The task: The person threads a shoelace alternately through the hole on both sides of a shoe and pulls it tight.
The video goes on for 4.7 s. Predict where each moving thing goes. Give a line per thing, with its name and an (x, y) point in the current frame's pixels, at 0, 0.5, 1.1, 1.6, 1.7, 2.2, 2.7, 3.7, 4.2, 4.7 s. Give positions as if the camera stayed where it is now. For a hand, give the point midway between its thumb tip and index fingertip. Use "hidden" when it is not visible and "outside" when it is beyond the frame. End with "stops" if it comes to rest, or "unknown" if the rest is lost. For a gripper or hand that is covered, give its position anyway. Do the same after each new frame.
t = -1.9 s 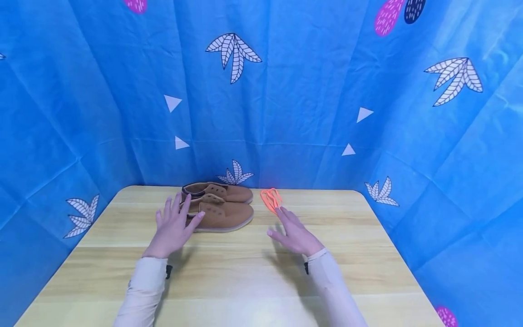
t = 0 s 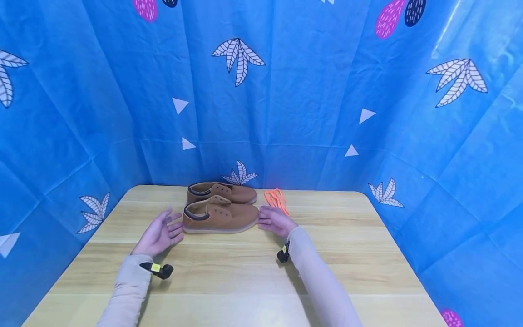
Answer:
brown leather shoe: (221, 217) (229, 226) (243, 239) (252, 246) (253, 247) stops
left hand: (171, 213) (179, 220) (199, 236) (215, 246) (217, 247) (219, 254) stops
right hand: (257, 210) (267, 221) (276, 237) (280, 247) (282, 248) (285, 251) (285, 252) (297, 219) (291, 205) (285, 211)

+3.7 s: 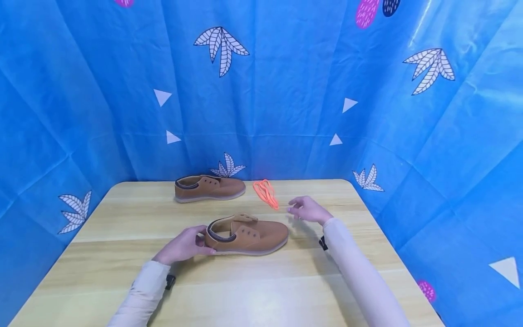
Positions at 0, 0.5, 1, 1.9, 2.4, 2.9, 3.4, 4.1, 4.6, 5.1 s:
orange shoelace: (266, 193) (266, 193) (266, 194) (267, 190) (270, 172) (279, 142) (264, 148) (244, 223) (233, 240) (241, 241)
left hand: (211, 245) (211, 246) (211, 245) (212, 245) (212, 244) (212, 245) (212, 245) (204, 242) (233, 229) (224, 246)
right hand: (285, 207) (279, 195) (274, 200) (266, 182) (268, 150) (275, 119) (263, 119) (245, 205) (237, 236) (251, 241)

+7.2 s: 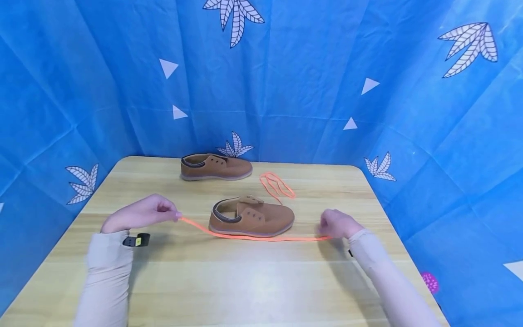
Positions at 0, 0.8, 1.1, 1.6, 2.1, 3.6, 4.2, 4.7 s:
orange shoelace: (253, 238) (240, 241) (235, 250) (241, 254) (251, 243) stops
left hand: (173, 220) (214, 234) (220, 235) (233, 240) (243, 211) (253, 219) stops
right hand: (310, 230) (221, 242) (231, 244) (235, 244) (259, 230) (253, 226) (262, 220) (256, 212)

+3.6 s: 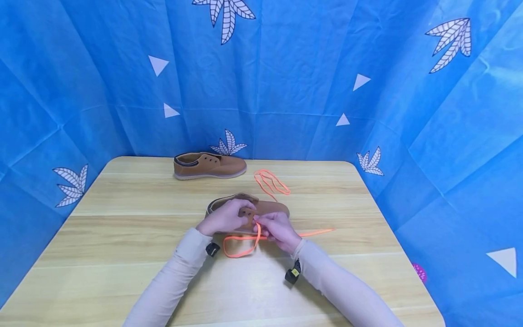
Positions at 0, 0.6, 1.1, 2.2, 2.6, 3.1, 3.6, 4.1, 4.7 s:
orange shoelace: (248, 239) (251, 238) (250, 238) (252, 235) (250, 227) stops
left hand: (248, 215) (250, 216) (250, 213) (240, 200) stops
right hand: (249, 222) (258, 216) (251, 209) (250, 206) (254, 183) (250, 207) (250, 206) (249, 200) (246, 197)

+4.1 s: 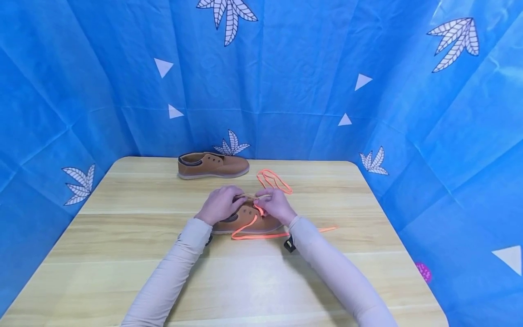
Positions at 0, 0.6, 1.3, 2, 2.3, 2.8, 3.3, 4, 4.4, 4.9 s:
orange shoelace: (250, 228) (250, 228) (250, 227) (253, 222) (254, 221) (256, 216) (257, 211) (256, 203) (255, 198) (255, 202)
right hand: (252, 199) (249, 196) (251, 190) (251, 167) (253, 164) (254, 149) (255, 133) (255, 120) (260, 114) (256, 133)

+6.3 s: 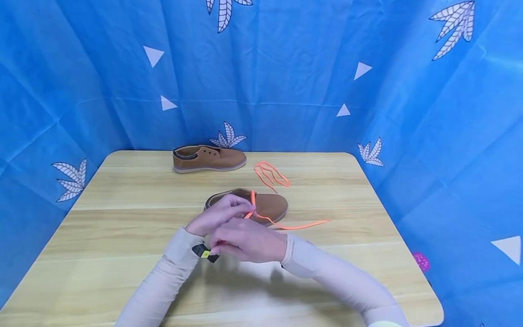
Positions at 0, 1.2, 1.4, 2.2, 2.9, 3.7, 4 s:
orange shoelace: (261, 217) (253, 213) (254, 211) (253, 215) (254, 206) stops
left hand: (250, 214) (244, 223) (244, 224) (240, 226) (238, 201) (240, 207) (240, 207)
right hand: (209, 254) (250, 212) (250, 210) (247, 218) (252, 211) (255, 215) (255, 216)

